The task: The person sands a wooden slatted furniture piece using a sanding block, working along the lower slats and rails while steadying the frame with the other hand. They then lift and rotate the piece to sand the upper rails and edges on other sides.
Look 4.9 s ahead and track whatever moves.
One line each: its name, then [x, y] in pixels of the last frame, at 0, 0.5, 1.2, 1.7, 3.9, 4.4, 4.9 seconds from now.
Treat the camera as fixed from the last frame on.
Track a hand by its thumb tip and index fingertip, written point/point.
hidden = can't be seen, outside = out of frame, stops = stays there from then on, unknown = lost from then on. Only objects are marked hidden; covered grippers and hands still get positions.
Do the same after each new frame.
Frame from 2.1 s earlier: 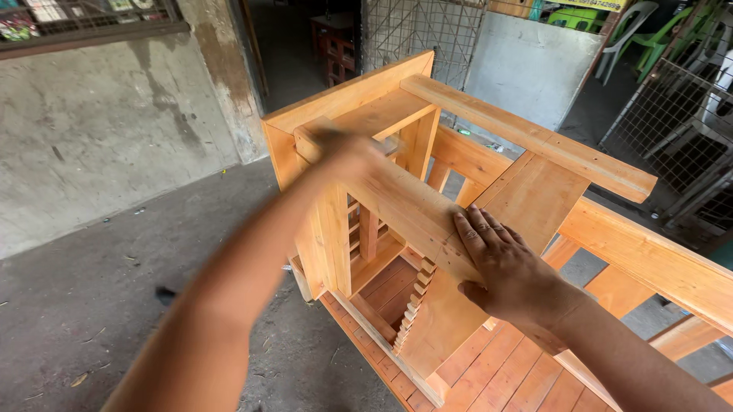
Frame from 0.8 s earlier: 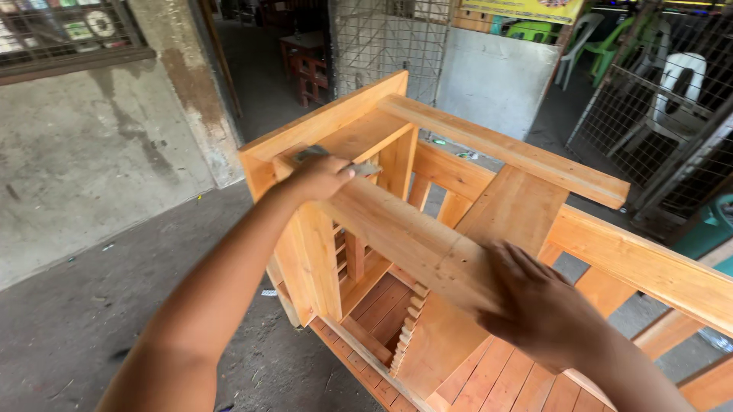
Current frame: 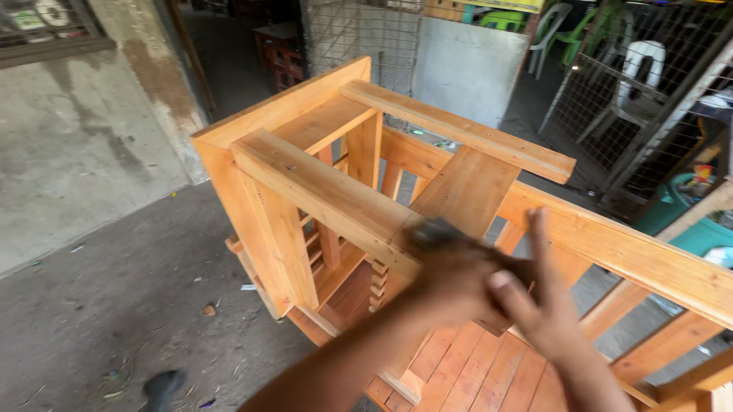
dark gray sanding block: [464, 248] [471, 244] [405, 217] [430, 232] [317, 197] [326, 197] [271, 167]
left hand: [482, 307]/[492, 282] [495, 271]/[503, 254] [324, 174]/[316, 159] [341, 204]/[308, 180] unknown
right hand: [500, 271]/[551, 210] [500, 204]/[486, 178] [433, 253]/[405, 201] [448, 256]/[423, 226] [309, 229]/[284, 199] [317, 216]/[296, 200] [265, 181]/[246, 166]

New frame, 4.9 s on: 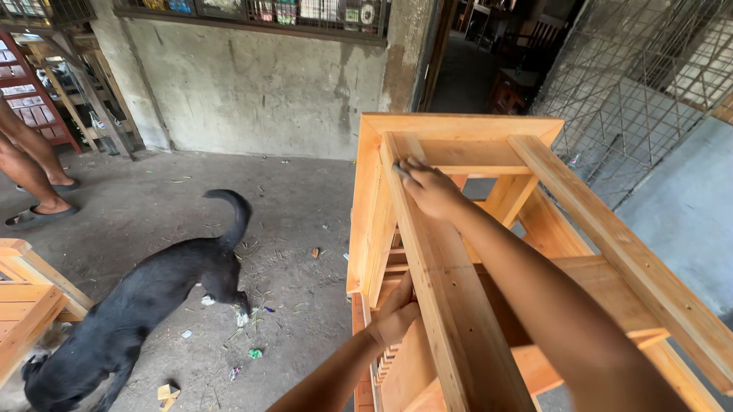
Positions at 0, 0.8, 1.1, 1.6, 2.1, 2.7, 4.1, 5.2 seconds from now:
dark gray sanding block: [417, 174] [433, 205] [424, 176] [424, 198] [432, 244] [487, 322] [430, 249] [425, 182]
left hand: [422, 308]/[425, 262] [406, 208]/[421, 208] [398, 203]/[418, 210] [393, 210]/[417, 213] [388, 205]/[408, 206] [388, 204]/[408, 204] [388, 199]/[414, 204] [405, 194]/[428, 204]
right hand: [404, 181]/[400, 163] [417, 212]/[407, 190] [404, 183]/[397, 165] [409, 199]/[406, 182] [407, 261]/[394, 234] [476, 292]/[479, 279] [436, 302]/[423, 263] [424, 194]/[417, 186]

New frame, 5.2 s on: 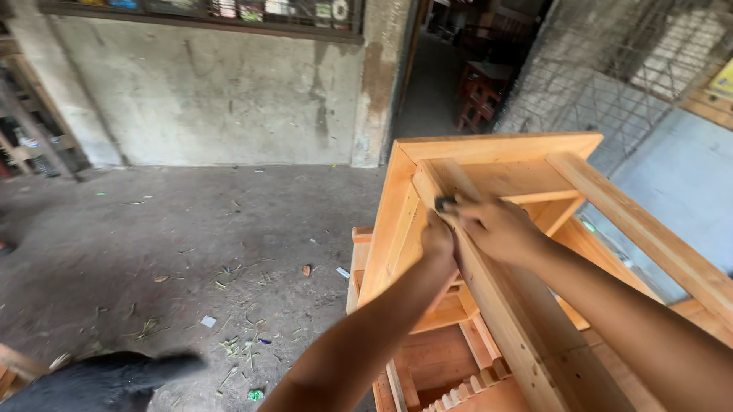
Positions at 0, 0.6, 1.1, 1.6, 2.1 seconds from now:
dark gray sanding block: [464, 207] [478, 203] [461, 188] [446, 172] [448, 173]
left hand: [432, 216]/[455, 224] [434, 216]/[462, 221] [431, 224]/[455, 223] [430, 221]/[456, 225] [437, 231]/[463, 233]
right hand: [465, 221]/[453, 211] [478, 216]/[459, 204] [454, 201]/[437, 191] [450, 180]/[438, 171] [453, 190]/[456, 193]

